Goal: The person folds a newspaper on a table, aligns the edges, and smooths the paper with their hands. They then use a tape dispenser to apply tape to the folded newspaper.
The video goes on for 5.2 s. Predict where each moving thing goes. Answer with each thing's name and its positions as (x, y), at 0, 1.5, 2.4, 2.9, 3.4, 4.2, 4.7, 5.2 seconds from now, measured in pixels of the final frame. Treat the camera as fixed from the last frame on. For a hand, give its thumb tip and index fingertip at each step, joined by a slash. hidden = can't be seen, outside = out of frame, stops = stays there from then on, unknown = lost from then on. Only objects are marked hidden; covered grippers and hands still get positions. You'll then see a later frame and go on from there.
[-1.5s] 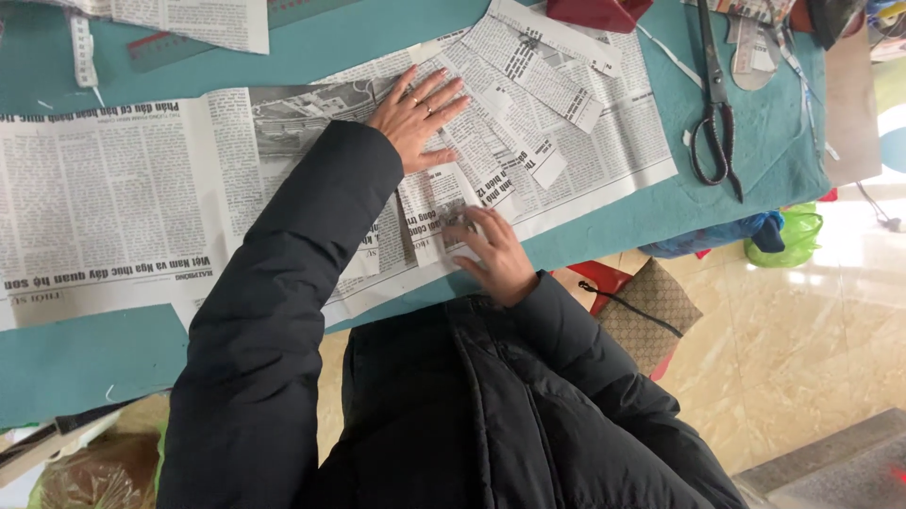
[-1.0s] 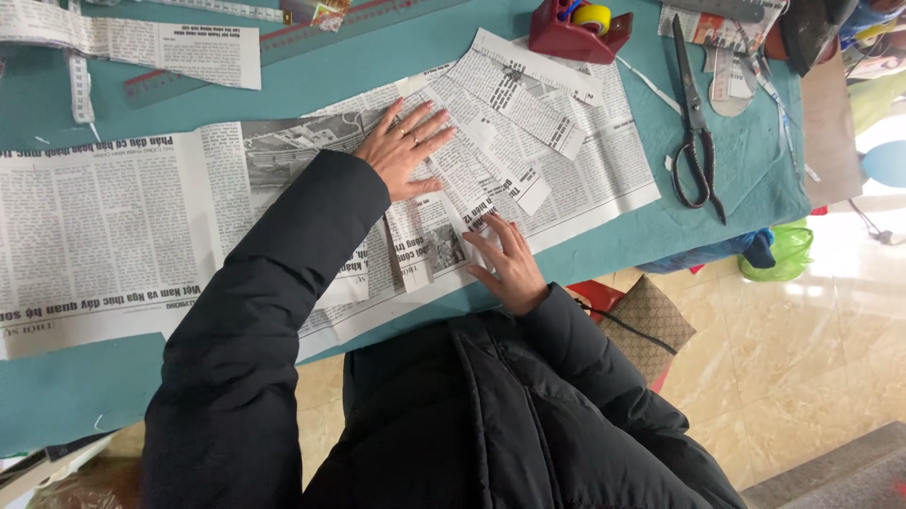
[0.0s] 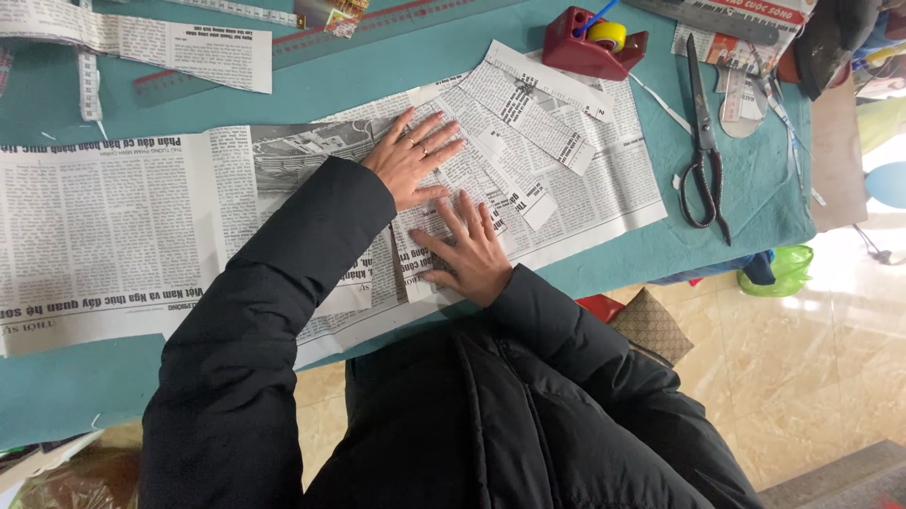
left hand: (451, 191)/(466, 141) (413, 183)/(391, 120) (413, 190)/(391, 131) (423, 195)/(418, 131) (437, 196)/(440, 139) (442, 203)/(453, 144) stops
right hand: (419, 282)/(413, 232) (421, 276)/(415, 224) (421, 271)/(416, 221) (422, 271)/(418, 222) (422, 277)/(418, 223) (426, 275)/(421, 223) (403, 189)/(395, 158) (412, 130)/(372, 119)

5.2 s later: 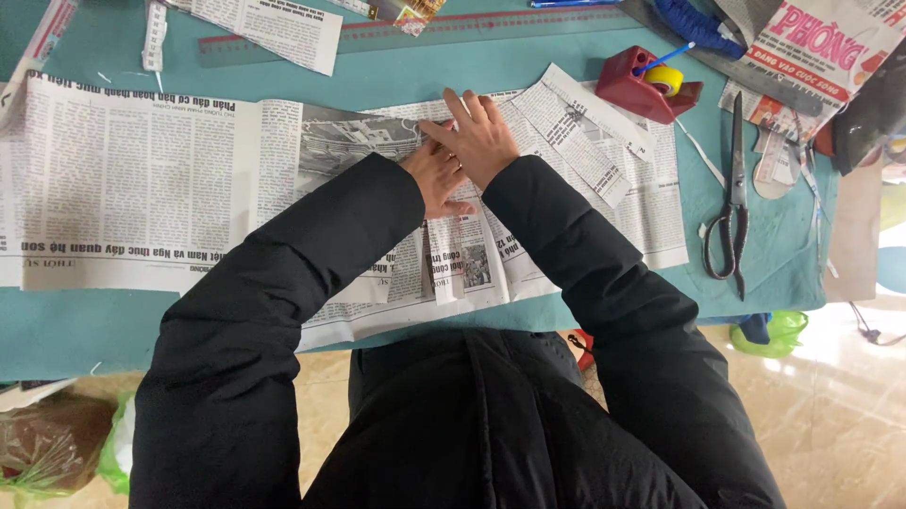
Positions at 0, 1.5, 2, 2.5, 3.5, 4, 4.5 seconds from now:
right hand: (459, 136)/(423, 119) (506, 296)/(505, 267) (530, 272)/(536, 245) (550, 255)/(557, 225) (644, 178)/(653, 158) (631, 188)/(641, 171) (658, 173)/(673, 150)

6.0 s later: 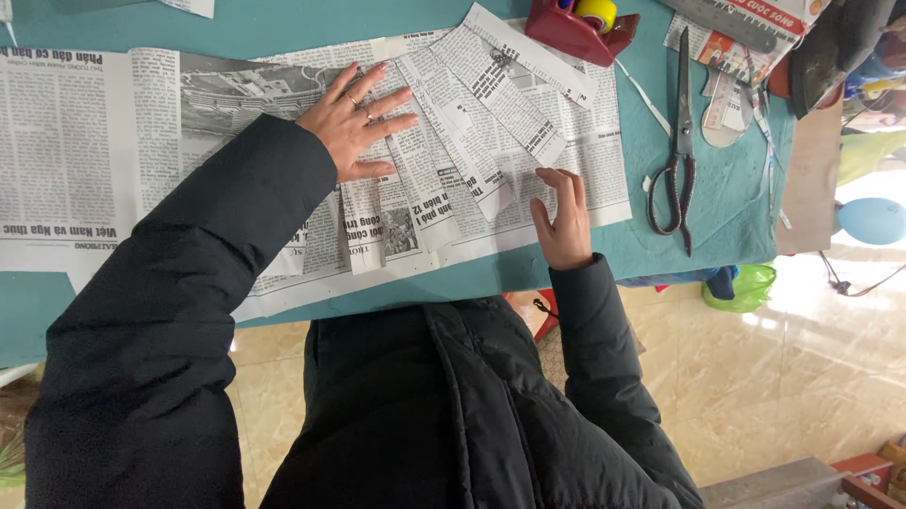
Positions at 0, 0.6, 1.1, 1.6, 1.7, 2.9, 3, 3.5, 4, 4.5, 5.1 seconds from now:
red tape dispenser: (579, 27) (579, 27) (579, 27) (579, 27) (579, 27) (579, 27) (579, 27) (579, 27) (579, 27) (578, 19) (460, 69)
left hand: (392, 173)/(418, 115) (392, 172)/(415, 115) (392, 172)/(417, 115) (388, 186)/(417, 115) (388, 186)/(418, 118) (380, 193)/(415, 122) (381, 194)/(415, 122) (384, 192)/(417, 121) stops
right hand: (540, 200)/(539, 173) (447, 273)/(437, 252) (376, 298)/(359, 275) (372, 293)/(358, 264) (374, 294)/(362, 262) (439, 244)/(438, 223) (440, 244)/(438, 225) (438, 245)/(436, 224) (575, 73)/(616, 4) (574, 58)/outside (465, 91)/(443, 34)

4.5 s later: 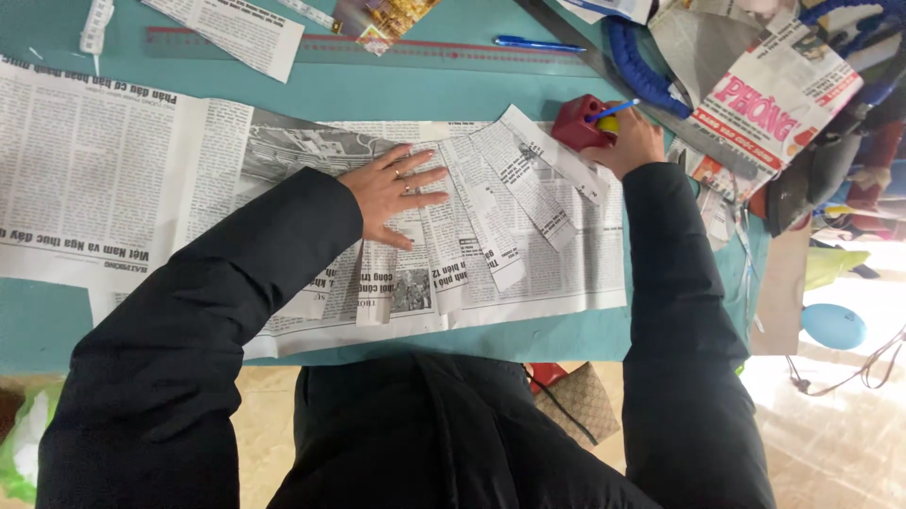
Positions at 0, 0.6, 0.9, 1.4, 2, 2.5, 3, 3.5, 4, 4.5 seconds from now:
red tape dispenser: (595, 127) (491, 153) (494, 152) (608, 133) (623, 137) (624, 137) (610, 120) (601, 124) stops
right hand: (587, 158)/(606, 106) (494, 173)/(483, 126) (505, 172)/(486, 127) (595, 156)/(605, 113) (619, 162)/(626, 110) (608, 158)/(624, 108) (597, 141)/(607, 99) (588, 147)/(598, 101) (584, 191)/(618, 144) (438, 171)/(431, 148)

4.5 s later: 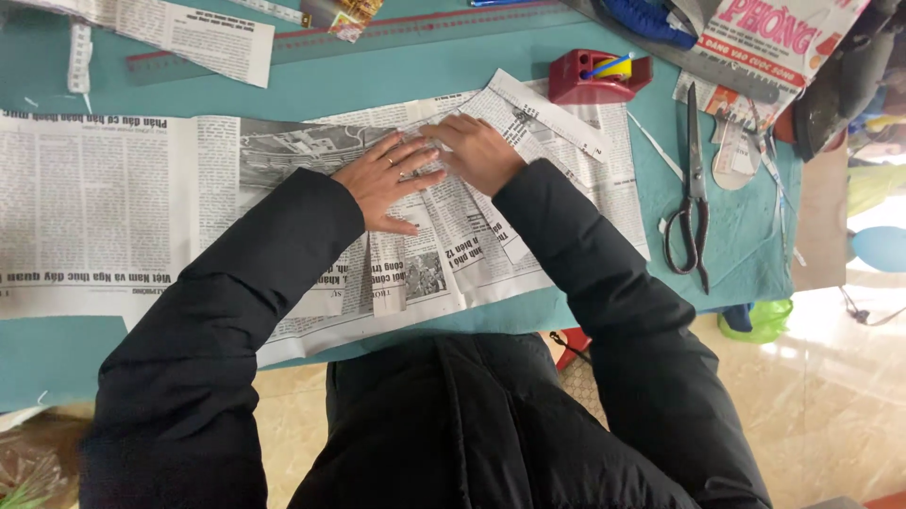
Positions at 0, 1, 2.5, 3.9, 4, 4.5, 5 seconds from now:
left hand: (421, 236)/(447, 174) (391, 200)/(371, 140) (396, 237)/(378, 161) (419, 228)/(393, 163) (417, 200)/(392, 167) (408, 211)/(396, 158) (412, 164)/(415, 158)
right hand: (431, 153)/(421, 131) (409, 163)/(392, 132) (401, 184)/(390, 133) (403, 189)/(390, 131) (405, 188)/(392, 131) (408, 186)/(395, 132) (403, 190)/(395, 120)

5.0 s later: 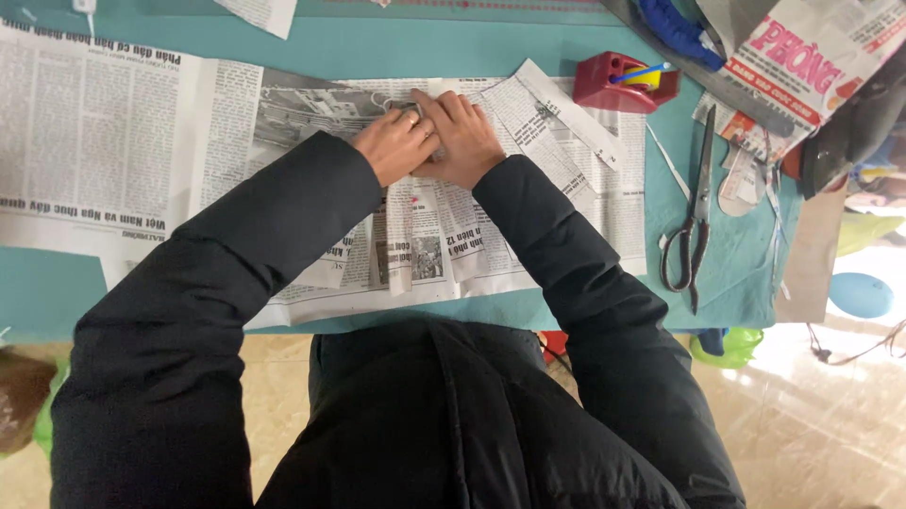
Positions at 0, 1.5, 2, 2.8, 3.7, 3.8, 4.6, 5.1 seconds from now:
newspaper pattern with fanned strips: (408, 209) (396, 204) (406, 194) (422, 185) stops
left hand: (423, 142)/(427, 136) (507, 112)/(543, 86) (506, 125)/(540, 87) (510, 126)/(545, 84) (512, 127)/(547, 94) stops
right hand: (411, 167)/(414, 93) (413, 180)/(424, 142) (443, 195)/(448, 156) (610, 178)/(610, 164) (612, 108)/(647, 48) (606, 108)/(635, 59) (606, 120)/(630, 73) (630, 134)/(686, 70)

